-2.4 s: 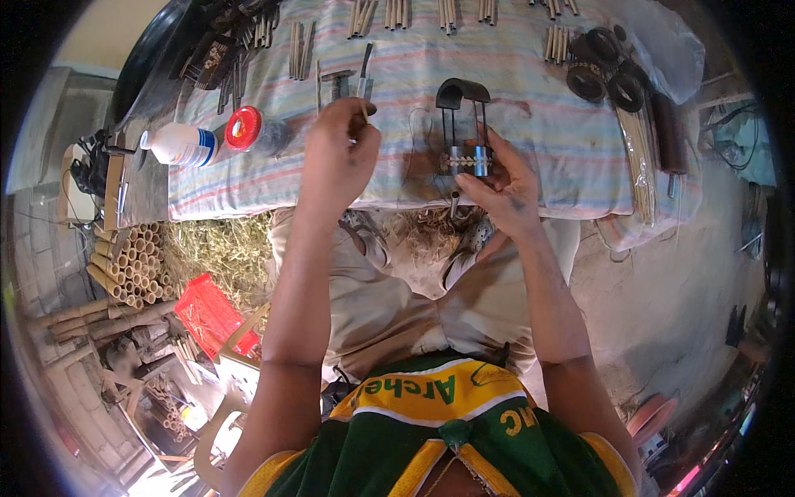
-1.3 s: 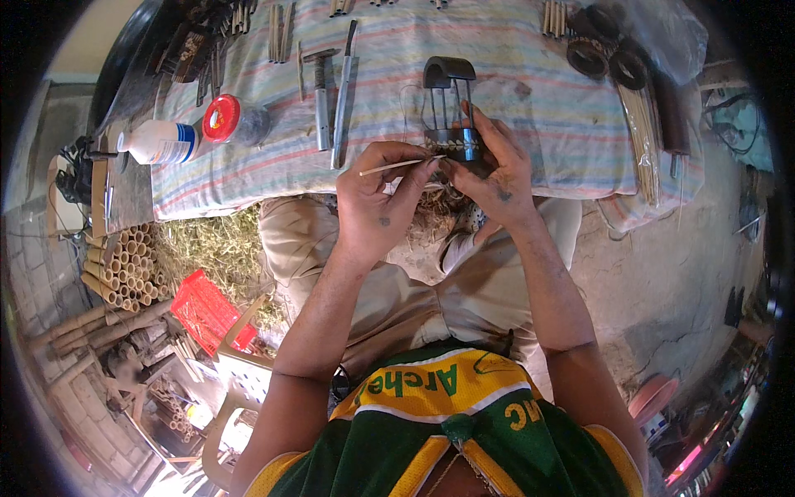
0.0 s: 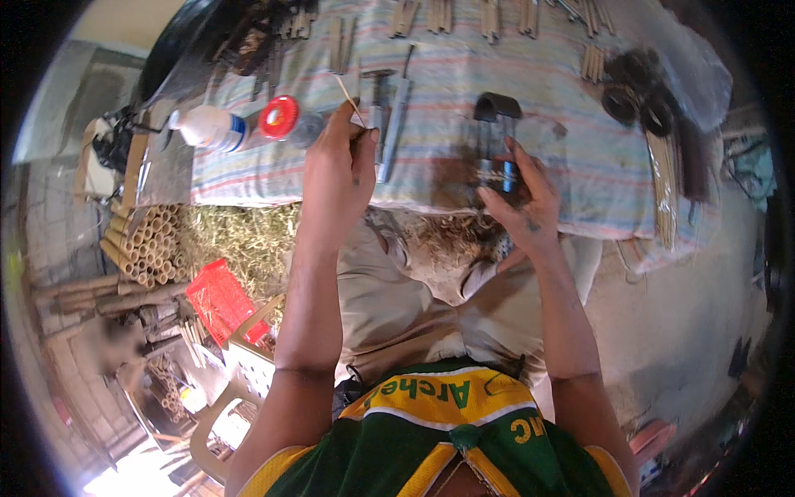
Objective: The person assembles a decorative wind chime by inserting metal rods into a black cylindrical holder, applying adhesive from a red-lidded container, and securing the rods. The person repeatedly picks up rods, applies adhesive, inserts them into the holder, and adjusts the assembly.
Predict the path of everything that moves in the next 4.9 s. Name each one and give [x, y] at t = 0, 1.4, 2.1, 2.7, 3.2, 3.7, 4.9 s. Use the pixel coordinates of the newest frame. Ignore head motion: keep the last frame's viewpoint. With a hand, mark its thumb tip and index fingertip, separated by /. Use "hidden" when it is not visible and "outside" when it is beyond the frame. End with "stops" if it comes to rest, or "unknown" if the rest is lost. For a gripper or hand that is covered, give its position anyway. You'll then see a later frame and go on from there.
thin wooden stick: [352, 102] [217, 133] [234, 123] [223, 129] [433, 166] [435, 166] hidden
left hand: [372, 140]/[359, 115] [250, 124]/[242, 118] [262, 118]/[255, 115] [251, 121]/[249, 117] [462, 180]/[448, 163] [463, 175]/[449, 160] [481, 211]/[483, 201]
right hand: [487, 193]/[509, 141] [505, 190]/[526, 148] [505, 191]/[525, 145] [496, 191]/[517, 144] [489, 193]/[508, 142] [481, 193]/[508, 142] [480, 197]/[505, 140]

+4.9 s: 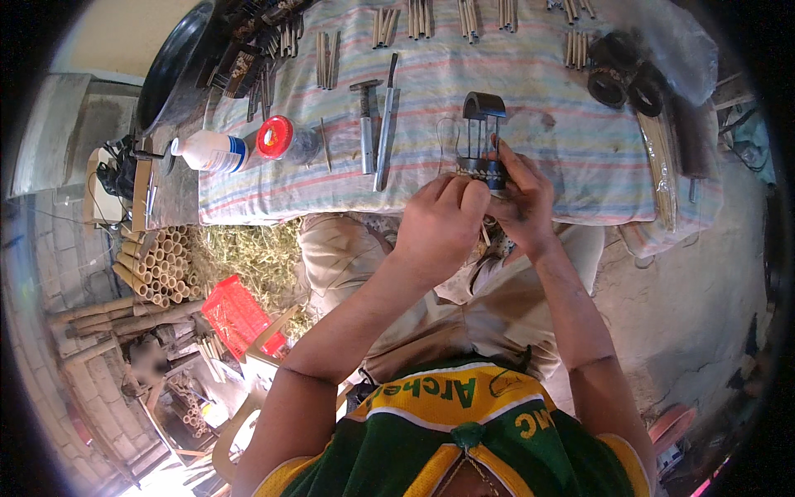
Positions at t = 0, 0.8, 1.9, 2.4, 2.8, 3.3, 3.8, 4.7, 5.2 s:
black cylindrical wind chime holder with arched roof: [482, 149] [486, 143] [487, 147] [486, 148] [487, 147] [488, 148] [490, 146] [491, 146] [503, 150]
small metal hammer: [366, 127] [368, 105] [433, 112] [371, 153] [440, 206] [434, 213] [444, 201] [372, 139] [358, 132]
long metal-handled knife: [386, 123] [380, 118] [413, 119] stops
thin dark string: [443, 139] [443, 139] [443, 139] [443, 139] [443, 139] [443, 139] [443, 139] [443, 139] [459, 158]
left hand: [475, 209]/[475, 200] [376, 126]/[356, 120] [409, 113]/[397, 105] [371, 165]/[372, 151] [452, 232]/[439, 214] [444, 235]/[432, 210] [443, 236]/[433, 216] [383, 158]/[378, 154] [464, 192]/[468, 173]
right hand: [475, 196]/[494, 137] [477, 173]/[499, 129] [477, 182]/[497, 139] [475, 187]/[498, 141] [479, 185]/[500, 137] [478, 188]/[500, 137] [483, 190]/[503, 139] [480, 187]/[501, 140] [498, 196]/[517, 137]

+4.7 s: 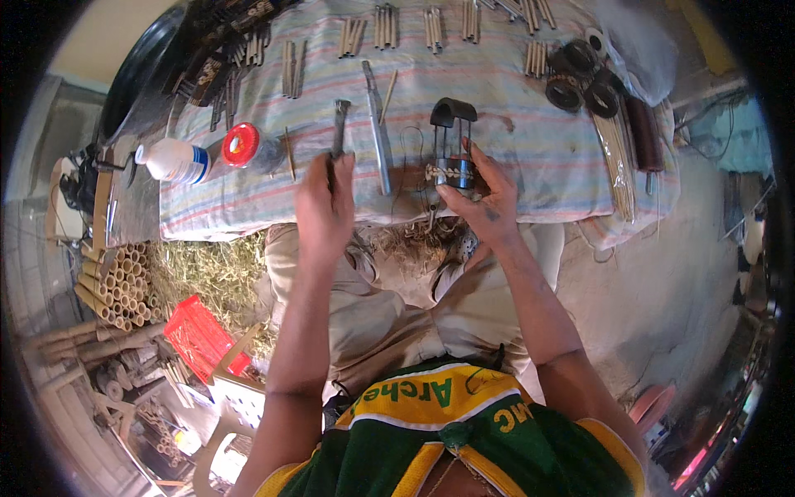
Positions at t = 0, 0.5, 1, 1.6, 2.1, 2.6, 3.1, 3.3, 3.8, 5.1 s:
black cylindrical wind chime holder with arched roof: [452, 152] [465, 154] [455, 139] [443, 140] [415, 142] stops
silver metal chime tube: hidden hidden hidden hidden hidden hidden hidden hidden [364, 39] [420, 174]
thin dark string: [414, 149] [423, 163] [315, 262] [321, 258] [317, 266] [308, 280] [351, 224] hidden hidden [390, 185]
left hand: [348, 166]/[342, 162] [428, 196]/[432, 178] [247, 311]/[246, 315] [216, 307]/[216, 309] [282, 297]/[281, 292] [307, 291]/[305, 283] [245, 262]/[244, 262] [224, 265]/[232, 269] [273, 292]/[271, 275] [381, 187]/[377, 190]
right hand: [442, 192]/[462, 146] [461, 199]/[479, 142] [444, 177]/[465, 133] [439, 179]/[449, 132] [484, 470]/[374, 376] [324, 297]/[318, 278] [367, 257]/[372, 258] [365, 254]/[369, 247] [358, 29]/[375, 32] [420, 182]/[411, 179]

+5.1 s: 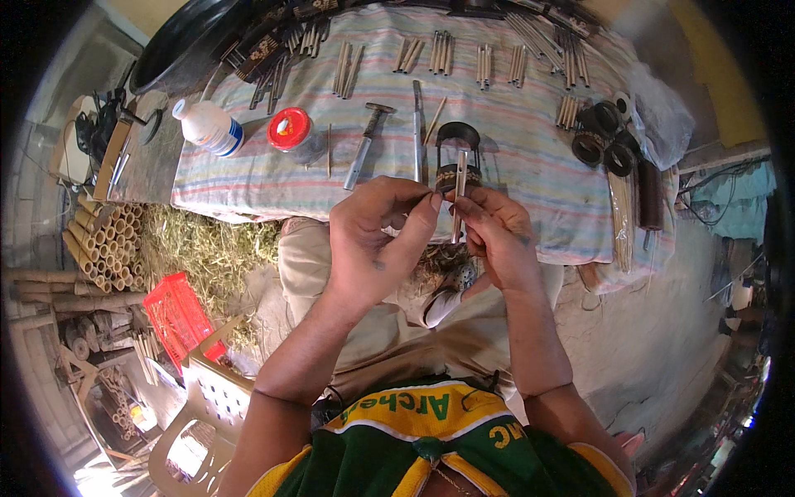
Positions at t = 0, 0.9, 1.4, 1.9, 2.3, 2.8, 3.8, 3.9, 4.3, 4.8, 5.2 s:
black cylindrical wind chime holder with arched roof: [457, 162] [457, 162] [457, 162] [457, 162] [457, 162] [457, 162] outside outside hidden hidden hidden
silver metal chime tube: hidden hidden hidden hidden hidden hidden [549, 61] [515, 51] outside outside outside
silver metal chime tube: [458, 196] [461, 200] [440, 244] [428, 246] [441, 247] [424, 248] [490, 54] [494, 16] hidden hidden hidden
thin dark string: [446, 199] [457, 195] [453, 219] [461, 218] [460, 221] [459, 218] [377, 58] outside hidden hidden hidden
left hand: [432, 200]/[426, 202] [452, 196]/[447, 195] [423, 244]/[423, 227] [208, 284]/[201, 277] [340, 287]/[346, 284] [418, 259]/[416, 251] [286, 113]/[289, 99] [253, 67]/[257, 53] unknown
right hand: [458, 204]/[448, 200] [464, 206]/[453, 204] [443, 259]/[445, 241] [431, 259]/[438, 245] [443, 261]/[452, 249] [429, 267]/[436, 250] [612, 72]/[611, 28] [626, 42]/[620, 2] unknown

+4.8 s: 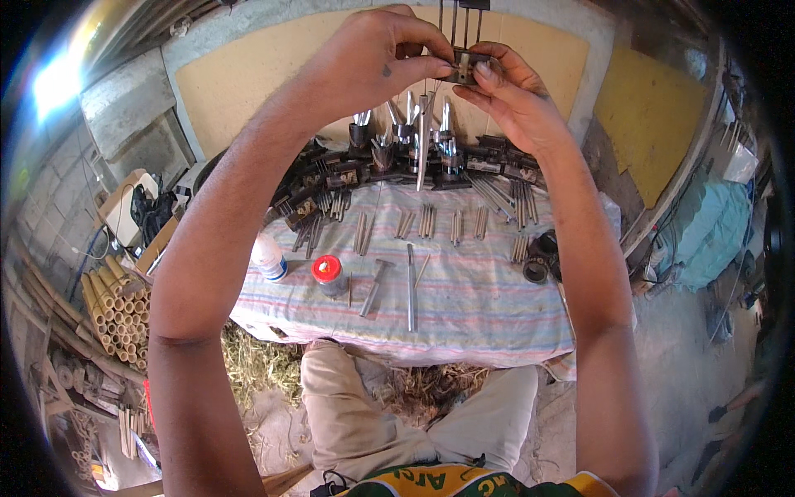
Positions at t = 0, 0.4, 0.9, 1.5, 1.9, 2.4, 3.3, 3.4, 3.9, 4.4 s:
black cylindrical wind chime holder with arched roof: [462, 47] [469, 43] [464, 41] [467, 42] [478, 86] [474, 292] [456, 313] stops
thin wooden stick: [349, 292] [349, 292] [349, 292] [349, 292] [349, 292] [349, 292] hidden hidden hidden [419, 326]
silver metal chime tube: [422, 147] [426, 135] [435, 141] [435, 131] [437, 164] [469, 349] [447, 353] stops
silver metal chime tube: [429, 122] [441, 128] [447, 127] [445, 121] [450, 159] [462, 349] hidden hidden hidden hidden
thin dark string: [435, 84] [442, 78] [418, 81] [418, 77] [435, 105] [475, 264] [472, 261] stops
left hand: [445, 70]/[445, 57] [455, 60]/[455, 47] [458, 42]/[455, 36] [462, 44]/[462, 36] [470, 80]/[468, 71] [483, 228]/[490, 224] [365, 277]/[362, 276] [355, 291]/[354, 291] [342, 300]/[342, 296] [429, 329]/[422, 320]
right hand: [484, 69]/[468, 51] [480, 57]/[465, 37] [488, 48]/[472, 28] [487, 41]/[479, 23] [472, 101]/[480, 59] [476, 327]/[483, 286] [454, 341]/[462, 316] [448, 340]/[458, 315] stops

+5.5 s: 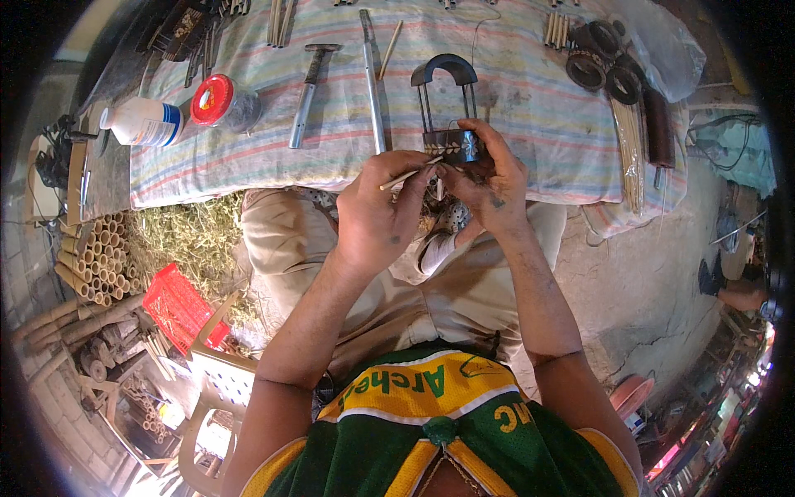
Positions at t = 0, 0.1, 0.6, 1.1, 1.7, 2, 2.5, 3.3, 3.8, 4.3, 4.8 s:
black cylindrical wind chime holder with arched roof: [447, 121] [448, 121] [451, 119] [451, 116] [452, 115] [451, 116] [452, 116] [462, 121] stops
thin wooden stick: [390, 50] [390, 50] [390, 50] [390, 50] [390, 50] [390, 50] [390, 50] [179, 94] [162, 121] [169, 113] [186, 105]
thin wooden stick: [410, 173] [417, 179] [427, 171] [363, 133] [401, 150] [431, 161] hidden hidden [330, 97] [330, 97] hidden
left hand: [424, 172]/[412, 158] [428, 173]/[419, 158] [433, 166]/[426, 151] [402, 144]/[389, 130] [422, 155]/[410, 142] [434, 163]/[436, 148] [345, 89]/[339, 65] [202, 91]/[195, 81] [191, 107]/[181, 105] [194, 104]/[184, 103] [211, 98]/[206, 94]
right hand: [443, 169]/[460, 121] [442, 168]/[460, 119] [438, 168]/[459, 123] [435, 162]/[458, 124] [444, 162]/[461, 122] [439, 165]/[459, 123] [441, 161]/[461, 125] [452, 159]/[473, 120] [467, 156]/[482, 121] [465, 156]/[482, 120] [453, 159]/[474, 119]

